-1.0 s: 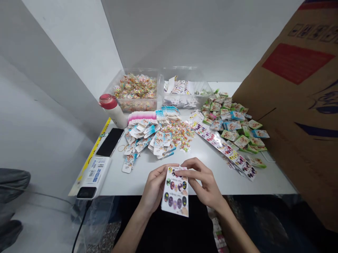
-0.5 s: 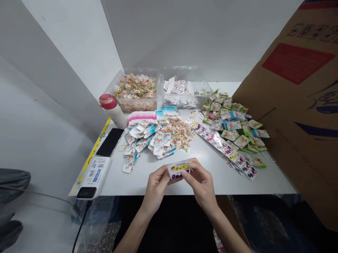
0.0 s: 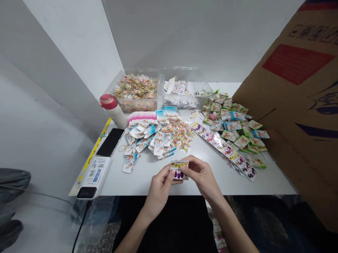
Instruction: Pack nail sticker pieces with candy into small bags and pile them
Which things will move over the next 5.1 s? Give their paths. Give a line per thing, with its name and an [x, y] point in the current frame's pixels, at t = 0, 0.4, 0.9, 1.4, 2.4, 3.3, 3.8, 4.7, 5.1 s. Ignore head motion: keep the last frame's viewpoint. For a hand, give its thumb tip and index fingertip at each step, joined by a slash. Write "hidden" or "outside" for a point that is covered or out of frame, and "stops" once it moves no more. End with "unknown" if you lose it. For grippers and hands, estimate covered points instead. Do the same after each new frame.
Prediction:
nail sticker strip: [179, 171] [176, 169] [168, 167] [166, 164] [175, 170] [177, 167] [182, 167] [181, 174] hidden
small blue and white printed bag: hidden hidden hidden [167, 151] [167, 151] [163, 179] [175, 176] [180, 183] [180, 184]
small wrapped candy: hidden hidden hidden [186, 141] [178, 168] [180, 166] [184, 167] hidden hidden
left hand: [177, 170]/[180, 164] [166, 165]/[175, 161] [167, 166]/[170, 166] [163, 164]/[165, 163] [151, 177]/[167, 169] [165, 176]/[166, 169] [184, 176]/[186, 173] [182, 177]/[174, 165] [181, 181]/[178, 175]
right hand: [181, 167]/[180, 164] [188, 177]/[176, 171] [172, 163]/[172, 165] [186, 139]/[188, 138] [177, 167]/[175, 164] [181, 162]/[179, 158] [184, 162]/[182, 157] [186, 175]/[183, 181] [188, 175]/[181, 175]

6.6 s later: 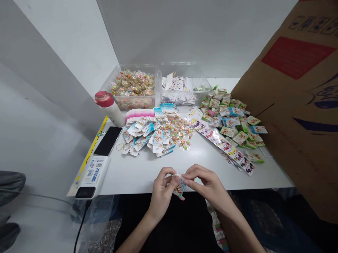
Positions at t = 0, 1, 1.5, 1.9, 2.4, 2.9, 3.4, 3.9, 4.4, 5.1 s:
nail sticker strip: [222, 145] [222, 145] [214, 136] [219, 126] [195, 170] [188, 207] [183, 207] [179, 156] [183, 167] [180, 187]
small blue and white printed bag: [178, 186] [222, 143] hidden hidden hidden hidden hidden hidden hidden hidden
left hand: [179, 175]/[176, 176] [181, 173]/[178, 163] [177, 172]/[178, 167] [180, 173]/[181, 167] [190, 174]/[195, 168] [175, 165]/[181, 163] [175, 166]/[178, 161] [179, 172]/[181, 164] [176, 169]/[178, 166] [174, 168]/[173, 159]
right hand: [185, 182]/[183, 180] [230, 143]/[230, 140] [220, 140]/[223, 138] [228, 140]/[230, 139] [196, 171]/[193, 163] [188, 169]/[183, 169] [186, 179]/[179, 168] [184, 168]/[183, 157] [183, 169]/[180, 167] [184, 182]/[176, 169]

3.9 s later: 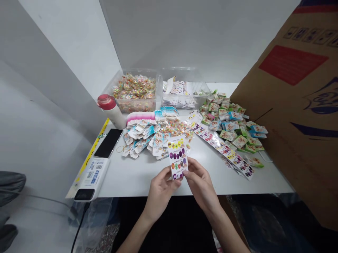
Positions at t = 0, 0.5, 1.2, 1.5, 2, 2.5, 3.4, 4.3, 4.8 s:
nail sticker strip: [178, 159] [182, 169] [178, 189] [181, 171] [178, 172] [175, 169] [172, 171] [176, 166] [175, 162]
left hand: [178, 175]/[181, 167] [175, 172]/[177, 169] [174, 171]/[172, 162] [173, 173]/[179, 169] [177, 174]/[177, 162] [167, 168]/[172, 163] [171, 169]/[173, 173] [174, 165]/[176, 168] [174, 161]/[175, 163]
right hand: [183, 171]/[182, 160] [182, 172]/[180, 170] [183, 185]/[175, 172] [180, 175]/[181, 170] [181, 167]/[181, 168] [187, 180]/[177, 171] [184, 139]/[180, 139] [182, 138]/[182, 135] [186, 137]/[186, 132]

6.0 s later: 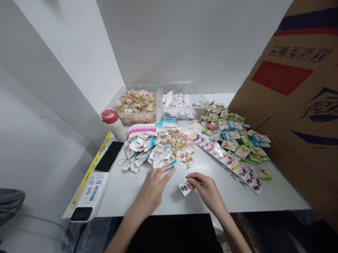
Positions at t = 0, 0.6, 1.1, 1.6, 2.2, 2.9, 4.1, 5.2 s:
nail sticker strip: [187, 186] [193, 183] [185, 185] [180, 187] hidden hidden hidden hidden
nail sticker strip: [226, 160] [226, 160] [226, 160] [226, 160] [226, 160] [226, 160] [226, 160] [218, 153]
small blue and white printed bag: [160, 159] [163, 161] [176, 197] [179, 199] [179, 200] [180, 200] [180, 193] hidden
small wrapped candy: [190, 185] [197, 181] [189, 180] hidden hidden hidden hidden hidden
left hand: [161, 182]/[177, 171] [160, 160]/[164, 156] [179, 194]/[183, 191] [186, 197]/[185, 190] [182, 191]/[176, 182] [180, 197]/[178, 194] [178, 190]/[174, 180] [178, 189]/[178, 182]
right hand: [188, 179]/[186, 180] [195, 174]/[193, 174] [187, 172]/[184, 171] [180, 181]/[179, 179] [180, 187]/[175, 185] [182, 188]/[180, 182] [187, 186]/[181, 180] [226, 149]/[226, 149]

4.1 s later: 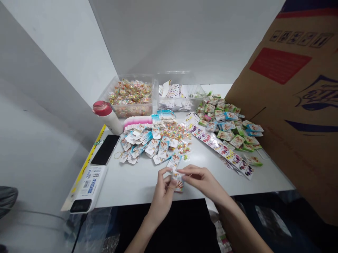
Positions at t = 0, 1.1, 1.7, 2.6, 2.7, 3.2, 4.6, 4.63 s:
nail sticker strip: [220, 149] [214, 143] [178, 185] [184, 213] [184, 203] [181, 202] [176, 193] [174, 192]
left hand: [176, 179]/[172, 170] [175, 177]/[176, 171] [181, 183]/[189, 179] [174, 174]/[175, 167] [174, 173]/[175, 168] [174, 170]/[174, 164] [170, 172]/[170, 162] [170, 172]/[168, 160]
right hand: [184, 175]/[178, 169] [222, 139]/[222, 139] [193, 184]/[189, 177] [184, 183]/[176, 169] [186, 180]/[177, 170] [185, 187]/[174, 172] [186, 189]/[174, 177] [185, 191]/[174, 176]

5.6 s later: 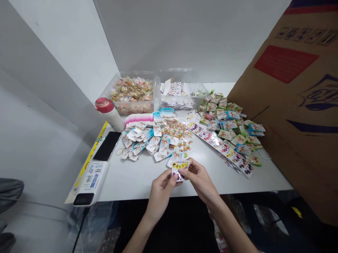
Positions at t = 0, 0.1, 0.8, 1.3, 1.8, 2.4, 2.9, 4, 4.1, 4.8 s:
nail sticker strip: [180, 171] [180, 171] [175, 171] [170, 173] [169, 170] [174, 171] [191, 170] [189, 173] [189, 173] hidden
small blue and white printed bag: [175, 158] [175, 158] [175, 158] [175, 158] [175, 158] [175, 158] [176, 160] [183, 178] [183, 178] [184, 186]
small wrapped candy: hidden hidden hidden hidden [172, 128] [176, 174] [192, 171] [189, 177] [188, 177] hidden
left hand: [177, 174]/[182, 170] [177, 173]/[180, 169] [172, 171]/[171, 161] [170, 168]/[169, 163] [168, 168]/[168, 167] [173, 171]/[174, 169] [169, 165]/[183, 159] [189, 179]/[191, 177] [189, 180]/[189, 176] [184, 182]/[178, 172]
right hand: [180, 169]/[182, 169] [180, 170]/[183, 170] [183, 173]/[175, 172] [186, 139]/[181, 136] [171, 131]/[171, 130] [176, 175]/[175, 169] [192, 171]/[193, 169] [190, 174]/[191, 169] [189, 174]/[191, 171] [192, 182]/[184, 182]

